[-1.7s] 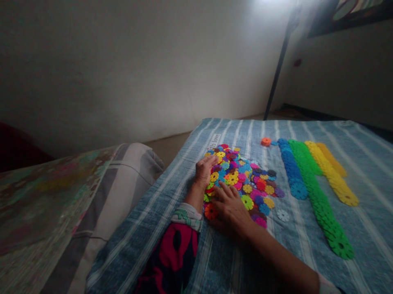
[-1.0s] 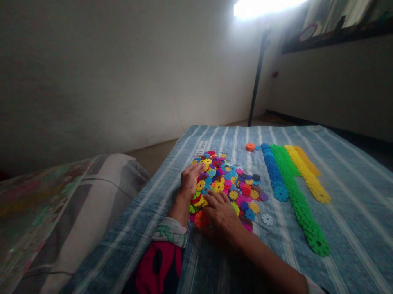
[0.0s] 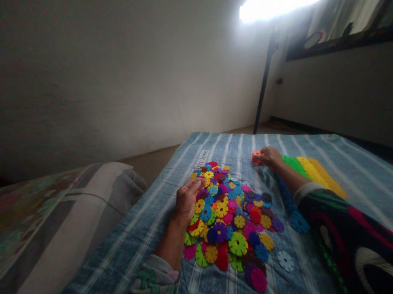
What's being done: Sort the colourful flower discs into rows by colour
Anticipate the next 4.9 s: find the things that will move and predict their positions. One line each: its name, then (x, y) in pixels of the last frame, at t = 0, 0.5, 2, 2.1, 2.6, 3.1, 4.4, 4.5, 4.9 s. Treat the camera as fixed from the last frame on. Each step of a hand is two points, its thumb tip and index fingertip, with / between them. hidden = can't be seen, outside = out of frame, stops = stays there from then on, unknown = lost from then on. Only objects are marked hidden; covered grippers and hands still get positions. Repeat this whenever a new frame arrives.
orange flower disc: hidden hidden hidden hidden hidden hidden (228, 192) (240, 173) (257, 156)
right hand: (255, 156)/(260, 160) (254, 157)/(262, 161) (244, 161)/(245, 158) (235, 173)/(234, 170) (215, 216)/(216, 212) (216, 214)/(218, 215) (230, 197)/(229, 185) (240, 179)/(240, 170) (257, 160)/(259, 153)

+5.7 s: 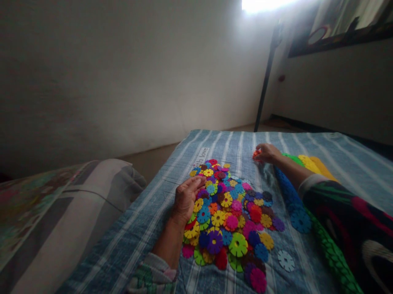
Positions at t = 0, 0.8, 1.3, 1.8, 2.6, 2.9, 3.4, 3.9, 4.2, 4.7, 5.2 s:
left hand: (202, 180)/(203, 178) (202, 180)/(203, 178) (203, 180)/(203, 178) (203, 181)/(203, 178) (203, 179)/(203, 177) (204, 180)/(204, 177) (219, 194)/(216, 184) (210, 193)/(215, 187) (219, 196)/(222, 193) (222, 198)/(222, 198) (220, 201)/(222, 197)
right hand: (255, 158)/(256, 151) (255, 157)/(256, 150) (241, 177)/(239, 170) (219, 254)/(220, 239) (211, 209)/(215, 209) (214, 207)/(217, 210) (242, 197)/(243, 205) (246, 212)/(246, 217) (242, 241)/(240, 241) outside outside

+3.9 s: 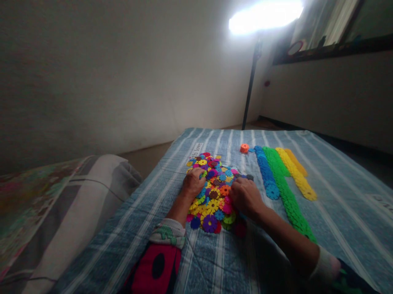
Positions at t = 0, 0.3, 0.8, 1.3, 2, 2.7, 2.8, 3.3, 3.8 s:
orange flower disc: hidden hidden (215, 193) (215, 193) (215, 193) (215, 193) (215, 193) (215, 185) (224, 184)
left hand: (204, 179)/(208, 174) (211, 180)/(214, 178) (213, 182)/(214, 181) (212, 184)/(214, 181) (210, 182)/(210, 181) (207, 186)/(210, 183) (208, 188)/(211, 184) (209, 182)/(210, 183) (222, 191)/(221, 189)
right hand: (232, 189)/(233, 194) (229, 209)/(228, 210) (227, 255)/(223, 252) (224, 258)/(227, 259) (222, 260)/(224, 257) (225, 258)/(226, 258) (225, 259)/(226, 258) (226, 260)/(226, 258) (223, 262)/(224, 260)

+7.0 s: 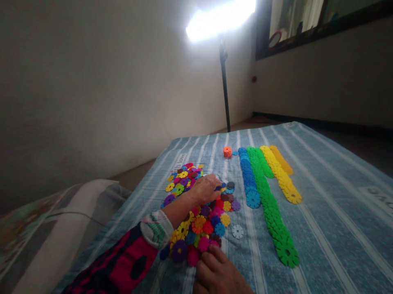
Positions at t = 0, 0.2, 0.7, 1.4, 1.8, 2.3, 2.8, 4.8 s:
light blue flower disc: (230, 191) (230, 191) (230, 191) (230, 191) (229, 189) (227, 184) (222, 175) hidden
left hand: (219, 193)/(219, 191) (213, 190)/(214, 187) (217, 194)/(218, 196) (220, 192)/(223, 189) (224, 191)/(223, 193) (223, 184)/(220, 188) (221, 176)/(218, 180) (234, 155)/(235, 150)

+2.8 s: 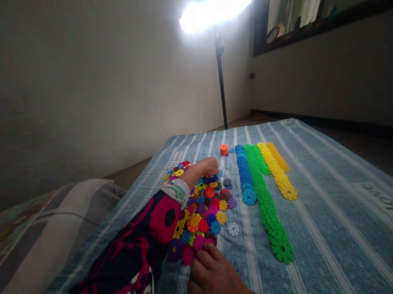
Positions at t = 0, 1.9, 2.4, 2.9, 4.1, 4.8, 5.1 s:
light blue flower disc: (219, 173) hidden hidden (232, 151) stops
left hand: (217, 174)/(214, 178) (231, 153)/(232, 148) (231, 153)/(232, 149) (222, 152)/(224, 146) (195, 185)/(198, 183) (190, 184)/(194, 181) (177, 198)/(179, 196)

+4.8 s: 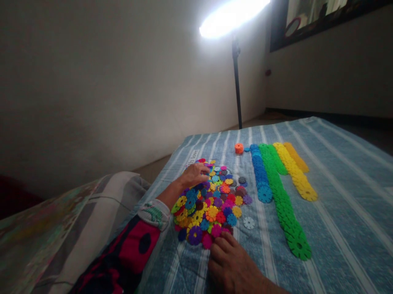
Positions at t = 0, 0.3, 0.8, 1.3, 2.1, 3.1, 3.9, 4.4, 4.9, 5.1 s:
blue flower disc: (192, 195) (192, 195) (191, 201) (191, 204) (197, 203) (258, 183) (265, 191) stops
left hand: (207, 177)/(210, 175) (195, 189)/(197, 188) (188, 207)/(190, 205) (190, 210)/(190, 203) (196, 202)/(195, 202) (256, 185)/(260, 187) (228, 219)/(238, 214) (229, 219)/(233, 217) (225, 212)/(225, 215) (225, 209)/(224, 210)
right hand: (202, 274)/(209, 268) (205, 274)/(209, 271) (206, 276)/(211, 273) (206, 274)/(210, 272) (205, 271)/(209, 267) (204, 278)/(209, 271) (206, 278)/(210, 274) (207, 277)/(210, 274) stops

